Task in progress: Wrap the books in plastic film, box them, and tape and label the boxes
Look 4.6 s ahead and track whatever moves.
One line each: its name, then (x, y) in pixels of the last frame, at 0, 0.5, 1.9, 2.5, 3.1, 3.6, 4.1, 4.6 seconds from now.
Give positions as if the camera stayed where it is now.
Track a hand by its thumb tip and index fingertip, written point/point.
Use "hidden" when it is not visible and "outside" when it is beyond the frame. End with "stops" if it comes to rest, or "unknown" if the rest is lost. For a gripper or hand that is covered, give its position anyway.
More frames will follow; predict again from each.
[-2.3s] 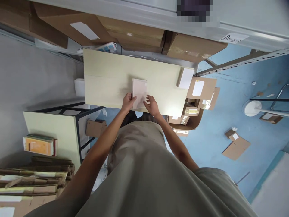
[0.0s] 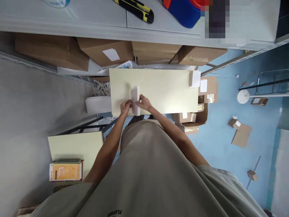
small film-wrapped book: (135, 101) (144, 89) (165, 93) stops
yellow and black utility knife: (135, 8) (135, 8) (135, 8) outside (154, 48) (172, 97) (161, 89) (159, 90)
left hand: (131, 100)/(131, 101) (139, 92)/(137, 91) (191, 39)/(189, 26) (163, 6)/outside (169, 81)/(171, 81) (164, 102)/(163, 99) (155, 93)/(158, 88) (154, 93)/(158, 88)
right hand: (136, 103)/(139, 101) (156, 90)/(155, 88) (182, 46)/(182, 22) outside (163, 56)/(161, 44) (174, 101)/(175, 94) (163, 92)/(163, 86) (161, 93)/(160, 86)

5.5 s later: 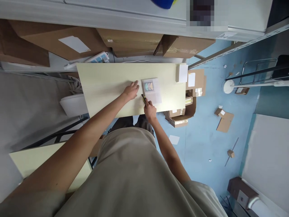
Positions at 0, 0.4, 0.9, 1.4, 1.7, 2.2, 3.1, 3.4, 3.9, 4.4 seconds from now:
small film-wrapped book: (152, 91) (152, 91) (152, 91) (152, 91) (152, 91) (151, 91) (158, 93) (157, 96) (119, 97) (96, 83)
yellow and black utility knife: (145, 101) (147, 115) (145, 92) outside outside outside stops
left hand: (136, 96)/(139, 87) (140, 99)/(141, 86) (133, 95)/(132, 85) (74, 44)/outside (124, 89)/(122, 75) (147, 105)/(146, 97) (152, 95)/(149, 94) (152, 97)/(150, 99) (108, 100)/(111, 102) (84, 87)/(86, 87)
right hand: (146, 106)/(146, 99) (149, 121)/(148, 113) (145, 99)/(147, 88) outside (100, 2)/outside (159, 96)/(162, 92) (167, 96)/(163, 95) (166, 100)/(162, 97) (123, 98)/(126, 98) (102, 86)/(106, 87)

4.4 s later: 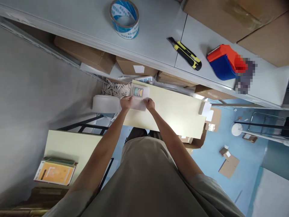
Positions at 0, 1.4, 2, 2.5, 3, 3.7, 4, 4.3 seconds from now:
brown cardboard box with white label: hidden outside outside outside outside outside outside (99, 192)
left hand: (132, 98)/(132, 97) (119, 161)/(119, 155) outside outside outside outside outside outside
right hand: (144, 101)/(147, 103) (129, 152)/(130, 148) outside/(87, 209) outside outside outside outside/(75, 210) (142, 192)/(153, 167)

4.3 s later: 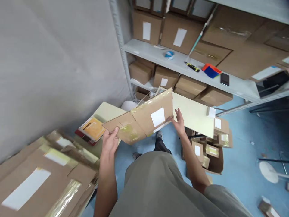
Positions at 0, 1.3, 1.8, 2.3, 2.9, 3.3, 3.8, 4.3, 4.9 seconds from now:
brown cardboard box with white label: (141, 118) (186, 108) (189, 105) (189, 106) (189, 107) (189, 107) (187, 108) stops
left hand: (118, 128)/(116, 122) (183, 101)/(178, 100) (186, 99)/(181, 97) (186, 99)/(181, 99) (186, 100)/(183, 99) (184, 100)/(187, 91) (184, 99)/(183, 100) (198, 85)/(200, 83) (208, 79)/(211, 77)
right hand: (170, 117)/(176, 108) (207, 108)/(200, 108) (208, 103)/(203, 105) (207, 103)/(203, 108) (207, 105)/(205, 106) (205, 104)/(206, 100) (204, 106)/(202, 106) (213, 86)/(213, 84) (212, 69)/(213, 66)

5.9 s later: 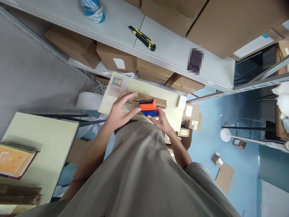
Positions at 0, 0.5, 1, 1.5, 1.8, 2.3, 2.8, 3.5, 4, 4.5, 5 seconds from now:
brown cardboard box with white label: (149, 101) (149, 101) (149, 101) (149, 101) (149, 101) (149, 101) (149, 101) (156, 106) (163, 108) stops
orange and blue tape dispenser: (149, 108) (151, 111) (147, 118) (160, 107) (154, 103) (153, 105) (152, 104) (177, 109) (183, 111) (203, 115) (196, 117)
left hand: (141, 109)/(139, 95) (141, 115)/(141, 107) (136, 108)/(137, 109) (124, 98)/(125, 101) (125, 99)/(126, 102) (133, 100)/(134, 102) (135, 99)/(133, 99) (151, 102)/(145, 94) (159, 117)/(162, 100) (157, 119)/(161, 102) (155, 120)/(159, 102)
right hand: (148, 117)/(151, 112) (150, 120)/(152, 114) (146, 122)/(152, 119) (153, 106)/(165, 109) (145, 101)/(158, 104) (146, 102)/(155, 106) (146, 103)/(156, 106) (176, 108)/(183, 111) (185, 111)/(189, 113) (207, 116)/(208, 117) (195, 118)/(201, 119)

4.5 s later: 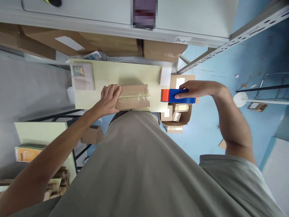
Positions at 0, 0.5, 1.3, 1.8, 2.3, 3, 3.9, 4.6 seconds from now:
brown cardboard box with white label: (132, 97) (130, 97) (126, 98) (114, 101) (114, 101) (122, 96) (125, 90) (122, 87)
orange and blue tape dispenser: (177, 96) (174, 98) (159, 93) outside outside stops
left hand: (123, 110)/(122, 88) (121, 112)/(120, 89) (120, 111)/(118, 88) (108, 69)/(73, 11) (92, 78)/(82, 59) (109, 96)/(108, 102) (105, 92)/(108, 88) (103, 95)/(103, 96)
right hand: (175, 99)/(184, 98) (169, 101)/(178, 100) (156, 96)/(163, 98) (98, 26)/(99, 6) (100, 29)/outside unknown

